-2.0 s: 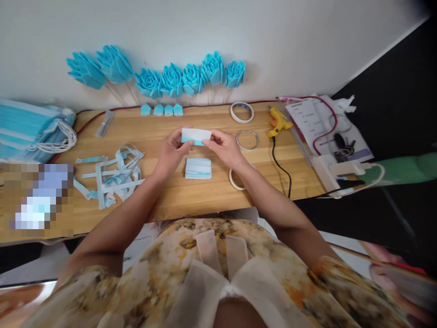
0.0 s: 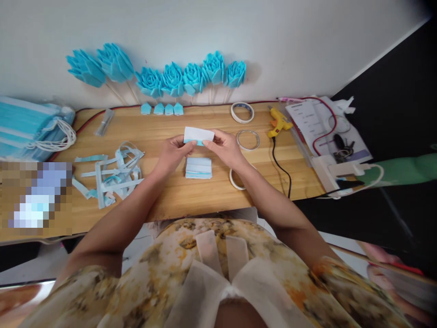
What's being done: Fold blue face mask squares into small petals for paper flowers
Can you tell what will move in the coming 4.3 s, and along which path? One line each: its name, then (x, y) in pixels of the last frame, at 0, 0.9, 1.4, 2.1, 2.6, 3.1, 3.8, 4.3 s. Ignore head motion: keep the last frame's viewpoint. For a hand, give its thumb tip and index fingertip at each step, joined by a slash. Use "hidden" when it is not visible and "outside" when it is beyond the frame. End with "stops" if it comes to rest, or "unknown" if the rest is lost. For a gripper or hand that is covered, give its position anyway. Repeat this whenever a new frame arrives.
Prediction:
blue and white face mask piece: (199, 136) (198, 136) (198, 136) (197, 137) (199, 136) (220, 120) (220, 142) (201, 127)
left hand: (197, 142)/(191, 150) (195, 140)/(192, 149) (195, 139)/(192, 149) (192, 136)/(191, 151) (194, 136)/(191, 150) (188, 130)/(193, 144) (201, 152)/(201, 160) (202, 152)/(202, 162)
right hand: (202, 142)/(199, 136) (203, 142)/(199, 138) (203, 142)/(200, 139) (202, 143)/(200, 139) (202, 143)/(199, 140) (222, 135)/(219, 129) (223, 150)/(221, 147) (204, 132)/(203, 127)

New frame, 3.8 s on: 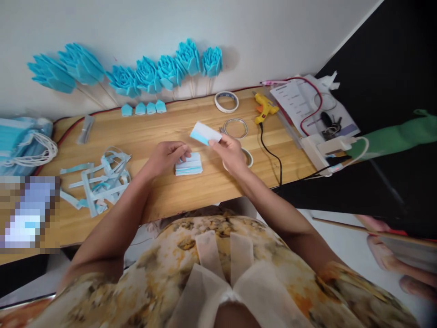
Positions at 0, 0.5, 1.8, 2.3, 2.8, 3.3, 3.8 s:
blue and white face mask piece: (206, 135) (184, 122) (188, 127) (189, 125) (188, 125) (180, 126) (181, 126)
left hand: (187, 148)/(189, 157) (189, 148)/(190, 158) (45, 228)/outside unknown
right hand: (209, 143)/(208, 140) (187, 127)/(187, 122) (193, 134)/(192, 128) (193, 133)/(193, 126) (193, 132)/(190, 120) (191, 131)/(187, 126) (194, 127)/(190, 127)

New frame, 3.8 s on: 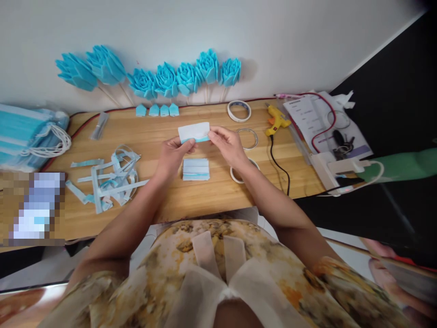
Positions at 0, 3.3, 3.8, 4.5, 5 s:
right hand: (207, 134)/(202, 133) (204, 138)/(209, 143) (205, 138)/(209, 143) (204, 138)/(205, 139) (212, 132)/(208, 119)

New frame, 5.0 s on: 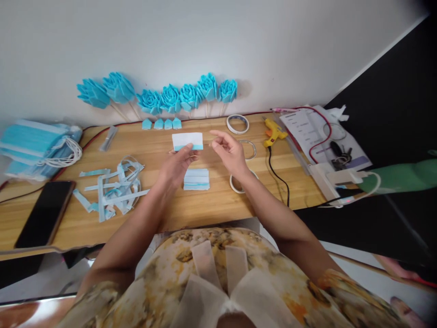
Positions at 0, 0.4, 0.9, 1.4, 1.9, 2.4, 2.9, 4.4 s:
blue and white face mask piece: (188, 141) (190, 144) (196, 147) (198, 143) (191, 142) (194, 144) (194, 145) (201, 146)
left hand: (196, 144)/(192, 147) (197, 146)/(195, 151) (201, 150)/(199, 151) (197, 145)/(201, 147) (194, 146)/(194, 146) (200, 149)/(200, 152) (199, 147)/(201, 149) (203, 154)/(200, 158)
right hand: (211, 144)/(208, 133) (212, 151)/(199, 148) (204, 152)/(203, 135) (206, 151)/(205, 133) (212, 149)/(204, 135) (209, 151)/(199, 154) (203, 154)/(202, 154) (204, 152)/(202, 141)

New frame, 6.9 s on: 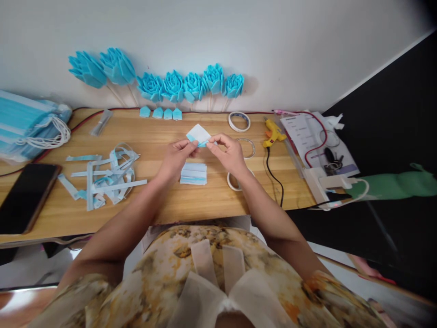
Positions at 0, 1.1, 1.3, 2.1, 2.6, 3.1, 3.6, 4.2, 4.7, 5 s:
blue and white face mask piece: (199, 136) (205, 141) (206, 139) (206, 153) (206, 153) (203, 150) (204, 149) (207, 142) (202, 136) (203, 135)
left hand: (200, 142)/(196, 152) (201, 147)/(197, 151) (204, 144)/(202, 150) (205, 148)/(200, 159) (207, 146)/(201, 158) (201, 143)/(197, 156) (201, 142)/(196, 155) (207, 147)/(205, 154) (200, 142)/(198, 149) (201, 143)/(199, 151)
right hand: (207, 144)/(208, 145) (203, 148)/(202, 139) (204, 147)/(206, 141) (206, 148)/(205, 146) (209, 149)/(205, 148) (209, 140)/(207, 148) (202, 149)/(206, 154) (208, 141)/(211, 148) (208, 143)/(209, 135) (205, 146)/(206, 147)

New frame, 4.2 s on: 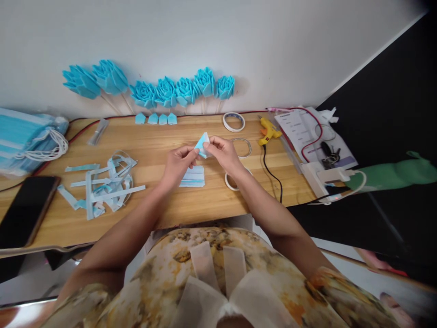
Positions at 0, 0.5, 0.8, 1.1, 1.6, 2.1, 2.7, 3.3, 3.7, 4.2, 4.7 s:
right hand: (203, 144)/(206, 150) (202, 145)/(204, 137) (200, 149)/(201, 149) (203, 146)/(204, 148) (204, 145)/(206, 147) (203, 143)/(202, 133) (205, 141)/(203, 131) (207, 141)/(201, 131) (201, 151)/(198, 150) (200, 148)/(202, 148) (201, 148)/(195, 137)

